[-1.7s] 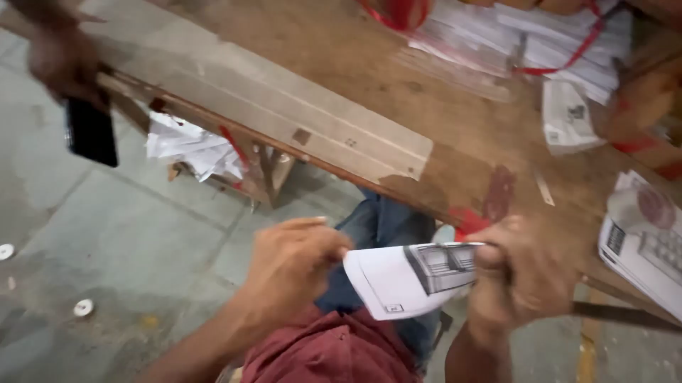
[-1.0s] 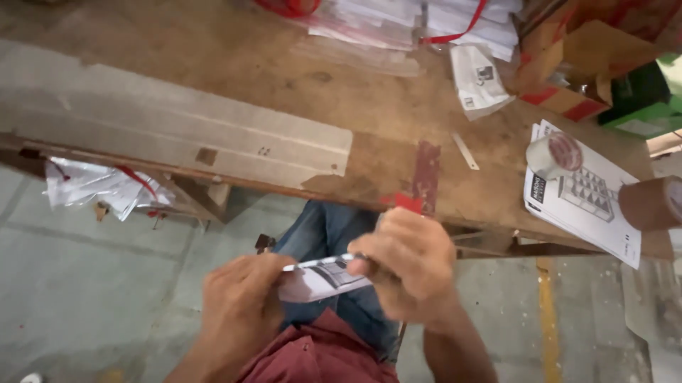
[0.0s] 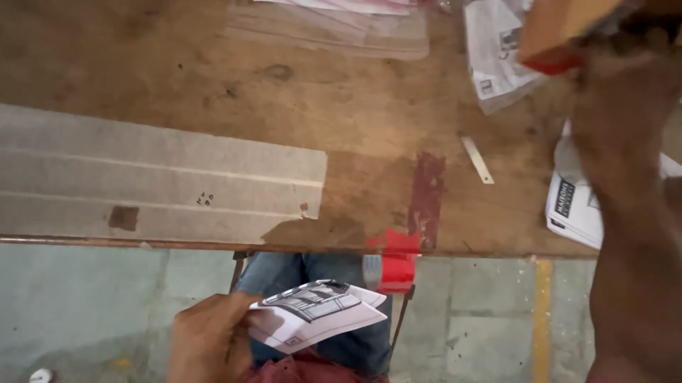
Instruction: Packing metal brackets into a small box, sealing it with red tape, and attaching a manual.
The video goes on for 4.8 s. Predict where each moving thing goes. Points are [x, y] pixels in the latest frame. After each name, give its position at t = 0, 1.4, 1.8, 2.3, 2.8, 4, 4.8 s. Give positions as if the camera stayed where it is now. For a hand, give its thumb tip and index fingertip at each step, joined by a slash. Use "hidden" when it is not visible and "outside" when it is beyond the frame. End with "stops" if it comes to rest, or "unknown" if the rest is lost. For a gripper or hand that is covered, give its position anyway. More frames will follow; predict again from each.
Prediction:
folded paper manual: [315, 314] [230, 338] [226, 357] [273, 177] [198, 161] [201, 176] [234, 155]
left hand: [243, 318]/[258, 304] [153, 364]/[166, 329] [144, 382]/outside [57, 242]/outside [95, 180]/[58, 128] [224, 216]/[201, 186] [226, 188]/[214, 136]

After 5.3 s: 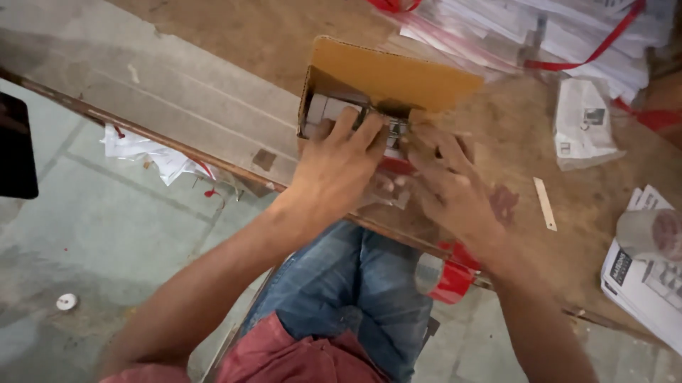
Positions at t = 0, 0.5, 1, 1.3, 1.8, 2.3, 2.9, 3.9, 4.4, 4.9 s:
small cardboard box: [375, 110] [379, 110] [377, 109] [376, 107] [369, 112] [351, 122] [354, 130] [366, 132] [363, 138] [356, 138]
left hand: [368, 169]/[378, 132] [340, 150]/[345, 111] [333, 153]/[322, 129] [339, 165]/[340, 127] [363, 169]/[378, 144] [356, 168]/[363, 149] [338, 140]/[369, 128] [336, 166]/[354, 158] [329, 160]/[358, 145] [328, 171]/[354, 155]
right hand: [422, 179]/[412, 147] [415, 170]/[402, 141] [395, 176]/[366, 140] [394, 183]/[366, 143] [452, 151]/[434, 131] [411, 157]/[391, 129] [409, 151]/[391, 132] [401, 175]/[393, 133] [400, 171]/[386, 143] [396, 186]/[374, 159]

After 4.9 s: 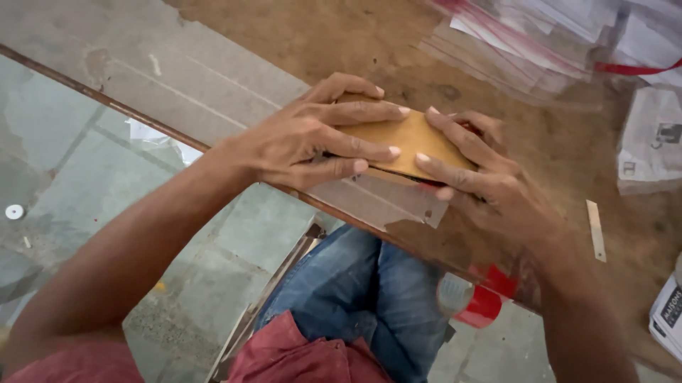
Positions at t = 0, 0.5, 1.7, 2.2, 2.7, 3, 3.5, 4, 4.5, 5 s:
small cardboard box: [396, 144] [391, 143] [409, 141] [407, 143] [405, 139] [400, 134] [398, 119] stops
long red ribbon: hidden hidden hidden hidden hidden hidden [153, 167] [188, 140] [250, 200] [312, 215]
left hand: [360, 173]/[391, 157] [357, 186]/[389, 161] [365, 177]/[395, 142] [366, 178]/[396, 133] [368, 173]/[392, 152] [368, 165]/[387, 141] [307, 149]/[305, 96] [208, 149]/[170, 120] [293, 239]/[311, 239] [364, 240]/[396, 242]
right hand: [436, 193]/[414, 163] [435, 198]/[423, 130] [483, 187]/[492, 168] [482, 183]/[491, 174] [480, 201]/[473, 187] [469, 192]/[459, 175] [469, 244]/[482, 224] [379, 299]/[382, 290] [342, 295]/[363, 255] [370, 320]/[373, 292]

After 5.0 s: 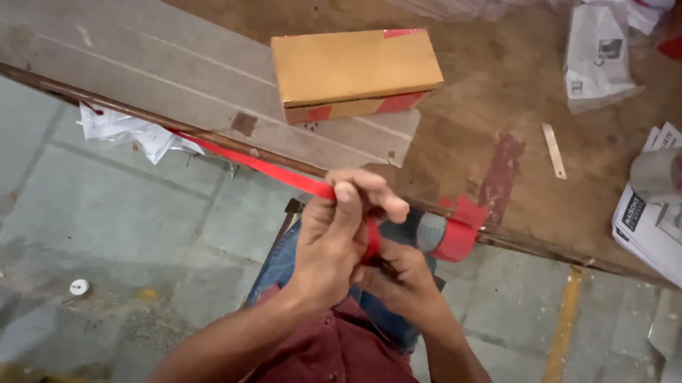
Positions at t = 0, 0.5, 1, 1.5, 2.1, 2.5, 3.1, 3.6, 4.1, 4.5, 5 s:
long red ribbon: [288, 178] [289, 177] [273, 166] [238, 198] [241, 200] [248, 190] [217, 185] [222, 188] [228, 184] [226, 185] [202, 203]
left hand: [340, 188]/[370, 186] [266, 166]/[305, 149] [394, 246]/[391, 221] [394, 153]/[406, 131] [386, 133]/[387, 118] [384, 123]/[401, 86] [372, 117]/[386, 96] [371, 119]/[382, 98] [378, 111]/[384, 97] [366, 122]/[384, 98] [373, 116]/[376, 99]
right hand: [359, 275]/[359, 249] [438, 198]/[437, 184] [455, 155]/[440, 132] [430, 140]/[435, 125] [420, 115]/[430, 105] [421, 117]/[426, 106] [410, 115]/[413, 105] [406, 113]/[420, 99] [410, 112]/[404, 52] [410, 113]/[409, 72] [416, 110]/[431, 99]

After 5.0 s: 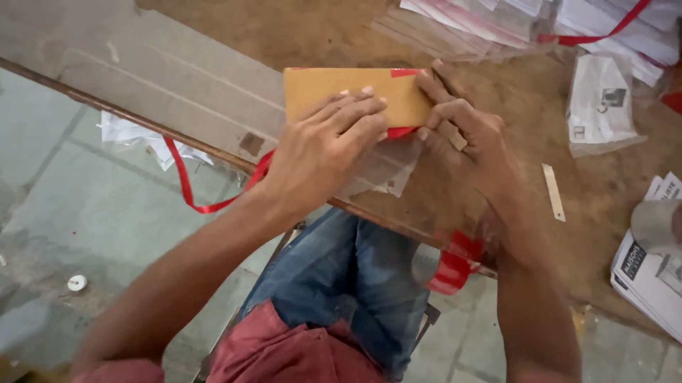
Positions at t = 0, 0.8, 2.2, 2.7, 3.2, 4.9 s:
small cardboard box: [359, 101] [366, 88] stops
long red ribbon: [208, 209] [258, 195] [290, 216] [262, 228] [257, 209] hidden
red tape roll: [440, 268] [440, 268] [469, 317] [484, 306] [476, 301] [460, 267]
left hand: [376, 136]/[379, 121] [386, 196]/[398, 181] [466, 311]/[466, 211] [406, 323]/[410, 234] [440, 297]/[447, 278] unknown
right hand: [419, 132]/[434, 123] [489, 193]/[512, 184] [487, 299]/[483, 297] [480, 287]/[490, 286] [451, 289]/[464, 282] [482, 257]/[470, 253]

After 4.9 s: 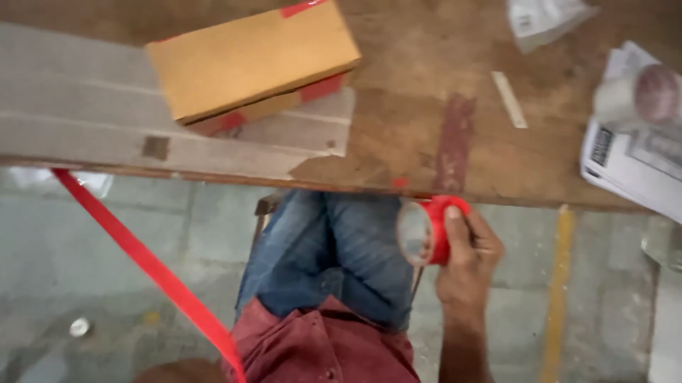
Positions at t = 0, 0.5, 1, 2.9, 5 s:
long red ribbon: hidden hidden [186, 249] [105, 239] hidden
red tape roll: [428, 231] [430, 217] [397, 217] [410, 223] [406, 219]
right hand: [455, 211]/[443, 209] [449, 194]/[461, 172] [501, 300]/[539, 229] [410, 184]/[424, 176] [445, 198]/[413, 204]

